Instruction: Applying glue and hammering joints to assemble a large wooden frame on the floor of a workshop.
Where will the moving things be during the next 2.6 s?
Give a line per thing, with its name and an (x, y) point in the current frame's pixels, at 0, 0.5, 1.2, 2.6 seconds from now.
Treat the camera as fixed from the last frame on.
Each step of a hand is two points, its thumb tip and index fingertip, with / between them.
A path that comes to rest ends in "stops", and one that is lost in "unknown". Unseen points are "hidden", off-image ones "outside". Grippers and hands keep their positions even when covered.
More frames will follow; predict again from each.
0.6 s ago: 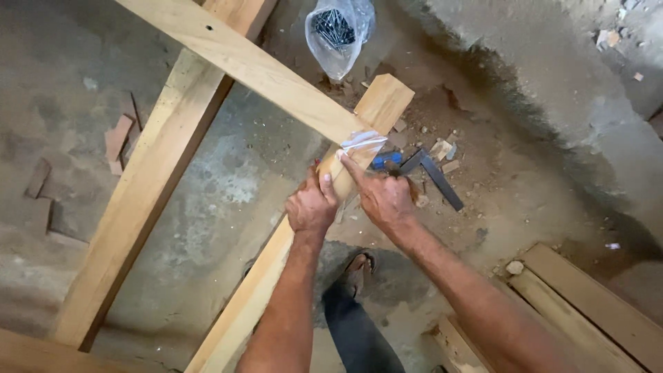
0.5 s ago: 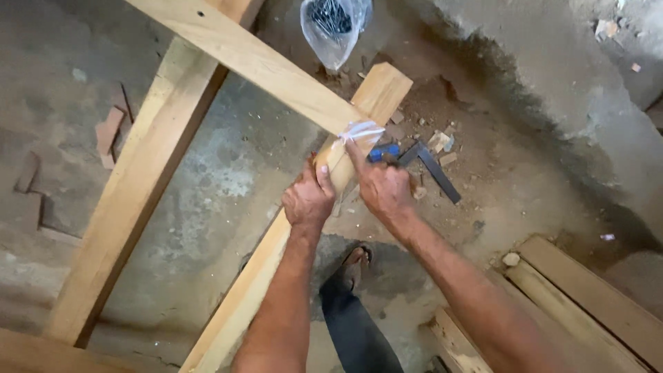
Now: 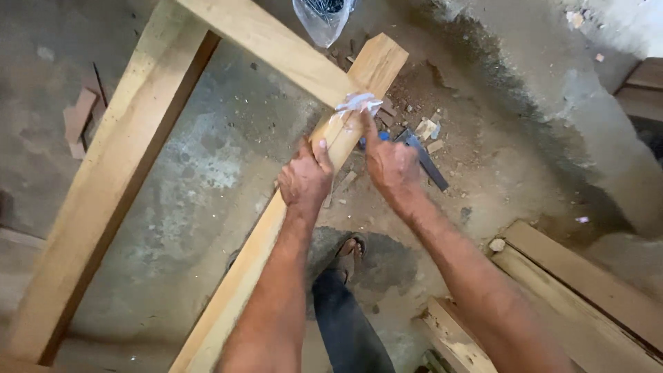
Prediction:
left hand: (322, 141)/(303, 135) outside outside outside
right hand: (374, 141)/(373, 104) (346, 278)/(333, 243) outside outside

